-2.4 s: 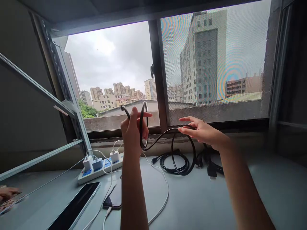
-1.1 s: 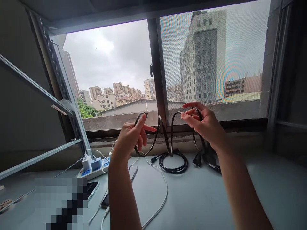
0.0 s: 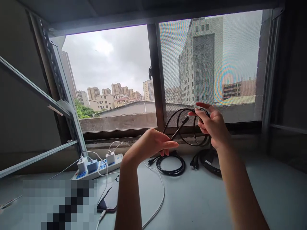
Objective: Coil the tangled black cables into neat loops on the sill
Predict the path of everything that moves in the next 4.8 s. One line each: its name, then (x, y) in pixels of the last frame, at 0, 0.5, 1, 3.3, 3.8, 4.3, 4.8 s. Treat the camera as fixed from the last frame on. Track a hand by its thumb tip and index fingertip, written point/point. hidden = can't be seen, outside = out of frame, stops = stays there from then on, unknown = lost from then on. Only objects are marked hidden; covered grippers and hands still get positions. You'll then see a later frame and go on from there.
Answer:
black HDMI cable: (187, 127) (186, 123) (179, 124) (183, 113) (180, 108) (172, 126) (177, 127)
left hand: (179, 147)/(172, 156) (170, 125)/(160, 111) (165, 117)/(161, 111) (181, 121)/(193, 135) (161, 112)/(171, 112) (155, 118)/(157, 115) (173, 116)/(168, 118)
right hand: (193, 109)/(195, 106) (189, 112)/(195, 105) (178, 123)/(179, 107) (187, 115)/(202, 119) (201, 101)/(203, 94) (175, 116)/(176, 104) (184, 110)/(183, 106)

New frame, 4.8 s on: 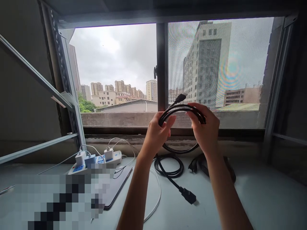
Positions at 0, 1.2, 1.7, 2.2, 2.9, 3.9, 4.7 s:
black HDMI cable: (179, 128) (163, 134) (155, 130) (156, 134) (174, 137) (174, 141) (184, 122)
left hand: (176, 116)/(171, 118) (165, 114)/(159, 121) (141, 101)/(140, 118) (138, 104)/(142, 117) (155, 105)/(155, 126) (171, 117)/(170, 113) (171, 123)/(177, 137)
right hand: (188, 111)/(187, 107) (169, 119)/(176, 111) (161, 122)/(165, 115) (162, 124)/(164, 129) (177, 128)/(176, 135) (178, 118)/(177, 116) (206, 104)/(204, 103)

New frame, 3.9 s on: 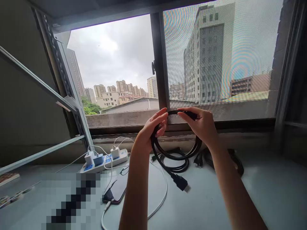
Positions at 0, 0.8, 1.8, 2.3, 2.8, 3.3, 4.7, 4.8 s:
black HDMI cable: (176, 137) (183, 117) (166, 125) (170, 124) (172, 113) (166, 115) (171, 139) (172, 140)
left hand: (170, 113)/(169, 109) (172, 119)/(179, 133) (154, 115)/(155, 119) (156, 111)/(159, 116) (166, 120)/(165, 125) (156, 116)/(159, 124) (162, 118)/(161, 132) (169, 128)/(164, 137)
right hand: (179, 113)/(178, 111) (207, 96)/(205, 95) (184, 117)/(185, 112) (184, 116)/(179, 102) (191, 110)/(184, 94) (178, 111)/(181, 95) (174, 125)/(170, 118) (177, 126)/(175, 121)

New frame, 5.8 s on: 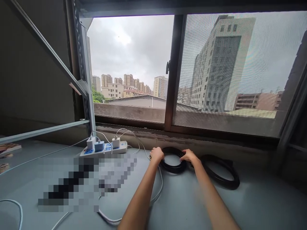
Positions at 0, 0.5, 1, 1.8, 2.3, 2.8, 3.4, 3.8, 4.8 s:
black HDMI cable: (220, 171) (220, 171) (220, 171) (220, 171) (220, 171) (221, 167) (223, 147) (220, 138) (192, 122)
left hand: (164, 153)/(160, 150) (165, 153)/(162, 151) (160, 128)/(160, 129) (141, 110)/(148, 114) (148, 110)/(151, 114) (152, 109)/(154, 113) (156, 110)/(159, 115) (186, 113)/(183, 121) (155, 101)/(151, 95)
right hand: (179, 155)/(181, 153) (182, 157)/(184, 157) (188, 147)/(188, 148) (194, 147)/(193, 143) (200, 156)/(203, 156) (202, 152)/(204, 153) (238, 124)/(239, 118) (227, 109)/(228, 102) (204, 117)/(200, 101)

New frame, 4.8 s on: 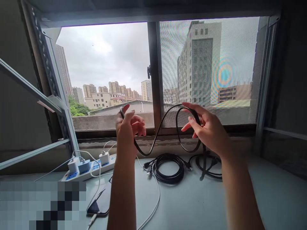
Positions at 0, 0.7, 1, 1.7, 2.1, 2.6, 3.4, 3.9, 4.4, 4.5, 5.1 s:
black HDMI cable: (173, 129) (178, 136) (171, 141) (182, 141) (185, 133) (187, 139) (181, 156) (162, 137) (159, 132) (161, 128) (167, 135)
left hand: (137, 111)/(132, 105) (165, 104)/(145, 106) (161, 109)/(146, 107) (159, 112)/(155, 115) (159, 111)/(164, 106) (167, 116)/(172, 109) (163, 115)/(168, 122) (136, 110)/(141, 114) (114, 112)/(122, 116) (116, 112)/(124, 116) (137, 116)/(137, 121)
right hand: (188, 119)/(181, 104) (174, 122)/(165, 111) (174, 130)/(154, 117) (186, 125)/(175, 112) (200, 112)/(193, 104) (198, 118)/(198, 110) (183, 134)/(179, 117) unknown

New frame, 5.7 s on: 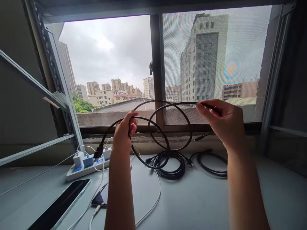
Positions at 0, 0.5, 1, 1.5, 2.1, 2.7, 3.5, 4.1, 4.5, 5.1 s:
black HDMI cable: (161, 130) (168, 132) (170, 141) (174, 138) (186, 128) (191, 144) (185, 140) (189, 137) (193, 134) (191, 120)
left hand: (135, 111)/(138, 115) (149, 110)/(152, 117) (154, 107)/(161, 112) (166, 107)/(158, 129) (179, 119)/(171, 113) (180, 119)/(174, 128) (176, 118)/(170, 120) (168, 112)/(167, 113) (168, 112)/(166, 120) (174, 113)/(162, 107)
right hand: (197, 106)/(196, 107) (195, 104)/(196, 106) (180, 112)/(181, 111) (175, 124)/(173, 117) (186, 120)/(183, 109) (182, 127)/(179, 115) (181, 120)/(177, 114) (197, 105)/(188, 108) (215, 94)/(185, 106) (201, 102)/(204, 93)

